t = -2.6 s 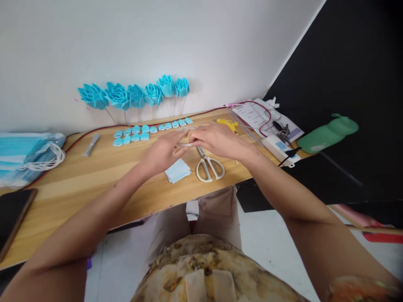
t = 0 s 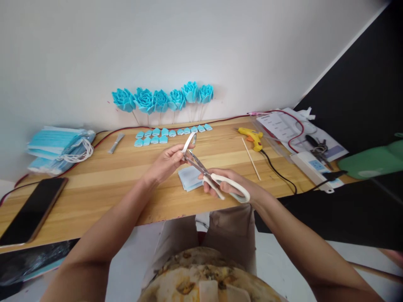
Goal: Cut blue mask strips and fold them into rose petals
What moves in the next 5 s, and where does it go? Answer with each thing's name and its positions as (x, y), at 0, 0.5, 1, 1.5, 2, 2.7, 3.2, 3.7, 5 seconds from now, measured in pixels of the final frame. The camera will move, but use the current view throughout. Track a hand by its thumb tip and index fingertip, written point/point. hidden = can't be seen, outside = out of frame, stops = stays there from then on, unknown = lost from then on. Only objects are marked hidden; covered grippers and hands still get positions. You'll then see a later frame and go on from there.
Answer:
thin white tape roll: (190, 143) (195, 148) (197, 147) (198, 147) (192, 143) (196, 150) (197, 149) (199, 148) (193, 147)
white-handled scissors: (210, 177) (206, 172) (207, 171) (208, 172) (200, 199) (212, 174) (209, 172) (211, 172) (214, 178)
left hand: (183, 152)/(193, 149) (187, 163)/(192, 161) (190, 165)/(195, 166) (187, 156)/(186, 166) (185, 148)/(187, 153) (189, 154)/(195, 158) (189, 155)/(189, 167) (190, 157)/(193, 164) (186, 151)/(190, 157)
right hand: (222, 187)/(200, 182) (218, 178)/(194, 178) (212, 174)/(198, 178) (209, 177)/(197, 178) (198, 223)/(188, 200) (216, 180)/(202, 182) (214, 172)/(199, 177) (216, 169)/(200, 177) (221, 183)/(204, 185)

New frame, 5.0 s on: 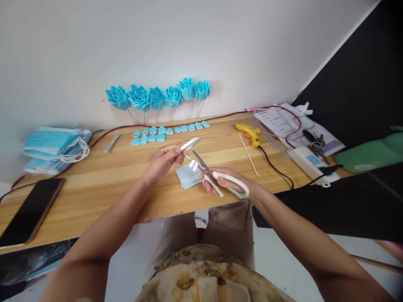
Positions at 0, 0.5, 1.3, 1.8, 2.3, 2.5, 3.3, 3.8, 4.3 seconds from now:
white-handled scissors: (211, 174) (209, 173) (204, 169) (201, 166) (209, 162) (208, 163) (213, 174) (209, 171) (208, 171)
left hand: (182, 149)/(187, 154) (184, 150)/(186, 162) (184, 154)/(188, 164) (187, 157)/(187, 168) (185, 159)/(192, 161) (188, 155)/(192, 160) (183, 147)/(186, 157) (185, 151)/(186, 162) (184, 153)/(186, 166)
right hand: (217, 180)/(202, 182) (215, 178)/(199, 180) (208, 171)/(191, 175) (206, 166)/(189, 172) (214, 158)/(196, 168) (213, 161)/(196, 170) (220, 179)/(202, 181) (215, 171)/(200, 179) (216, 169)/(199, 181)

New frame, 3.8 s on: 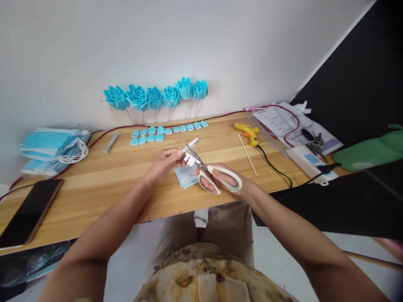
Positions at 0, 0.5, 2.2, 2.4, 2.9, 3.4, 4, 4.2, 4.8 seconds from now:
thin white tape roll: (191, 145) (191, 146) (220, 140) (212, 141) stops
white-handled scissors: (207, 170) (206, 171) (282, 178) (255, 174) (217, 169) (210, 167) stops
blue and white mask fabric piece: (186, 176) (186, 176) (186, 176) (186, 176) (186, 176) (186, 176) (186, 176) (185, 175) (187, 160)
left hand: (183, 151)/(185, 162) (182, 153)/(184, 166) (223, 152)/(223, 151) (205, 141)/(206, 139) (191, 155)/(191, 156) (184, 159)/(186, 160) (186, 165)/(189, 166) (186, 163)/(189, 165) (177, 146)/(182, 159)
right hand: (213, 171)/(198, 178) (214, 169)/(197, 180) (282, 172)/(265, 177) (256, 169)/(252, 180) (224, 164)/(231, 173) (212, 162)/(211, 166) (209, 178)/(209, 177) (197, 179)/(193, 176) (195, 157)/(194, 161)

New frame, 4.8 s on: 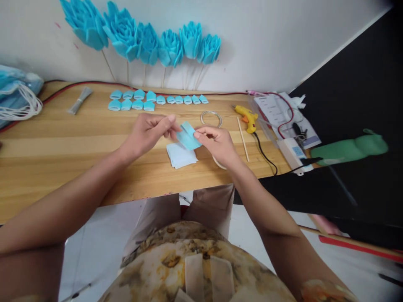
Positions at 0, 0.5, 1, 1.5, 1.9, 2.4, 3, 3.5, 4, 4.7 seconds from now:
blue and white mask fabric piece: (188, 136) (174, 121) (171, 122) (171, 126) (172, 126) (172, 127) (175, 130) (178, 123) (172, 119) (168, 117)
left hand: (177, 116)/(180, 134) (177, 124)/(181, 123) (175, 122)/(177, 123) (180, 131)/(178, 126) (179, 129)/(179, 125) (181, 132)/(178, 119) (179, 134)/(179, 120) (174, 126)/(172, 110) (172, 121)/(171, 130) (171, 119)/(168, 128)
right hand: (194, 134)/(192, 138) (202, 116)/(191, 110) (184, 128)/(183, 127) (182, 131)/(182, 133) (184, 130)/(183, 131) (184, 130)/(184, 131) (182, 135)/(179, 110) (182, 133)/(178, 114) (180, 127)/(175, 104) (176, 129)/(175, 131)

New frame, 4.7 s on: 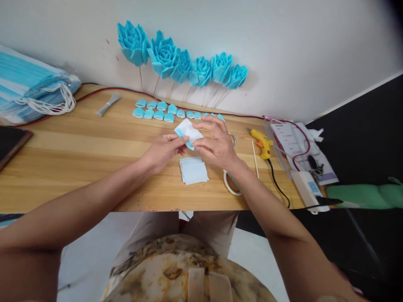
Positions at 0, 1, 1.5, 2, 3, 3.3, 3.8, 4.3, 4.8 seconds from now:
blue and white mask fabric piece: (188, 133) (190, 136) (190, 137) (194, 142) (197, 152) (195, 152) (195, 152) (193, 150) (195, 149)
left hand: (192, 137)/(186, 145) (196, 142)/(190, 153) (194, 144)/(189, 151) (195, 147)/(190, 151) (195, 149)/(193, 156) (194, 146)/(189, 155) stops
right hand: (194, 146)/(192, 147) (199, 142)/(202, 144) (199, 143)/(198, 130) (195, 149)/(190, 134) (196, 145)/(197, 144) (200, 146)/(197, 146) (203, 147)/(198, 149) (206, 138)/(196, 136) (192, 152)/(196, 155)

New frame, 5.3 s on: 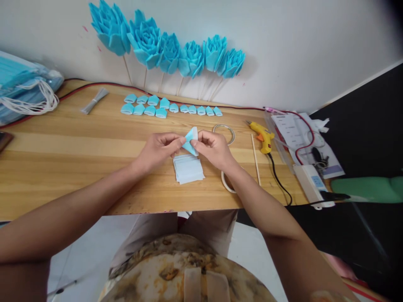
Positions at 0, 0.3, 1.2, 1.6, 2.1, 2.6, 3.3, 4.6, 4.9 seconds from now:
left hand: (187, 141)/(182, 151) (188, 141)/(184, 150) (186, 142)/(182, 149) (184, 133)/(182, 149) (187, 139)/(181, 149) stops
right hand: (190, 142)/(199, 149) (188, 145)/(201, 151) (190, 141)/(190, 129) (192, 141)/(188, 128) (192, 141)/(187, 130) (191, 143)/(186, 132) (188, 145)/(184, 130) (191, 140)/(191, 146) (190, 140)/(197, 145)

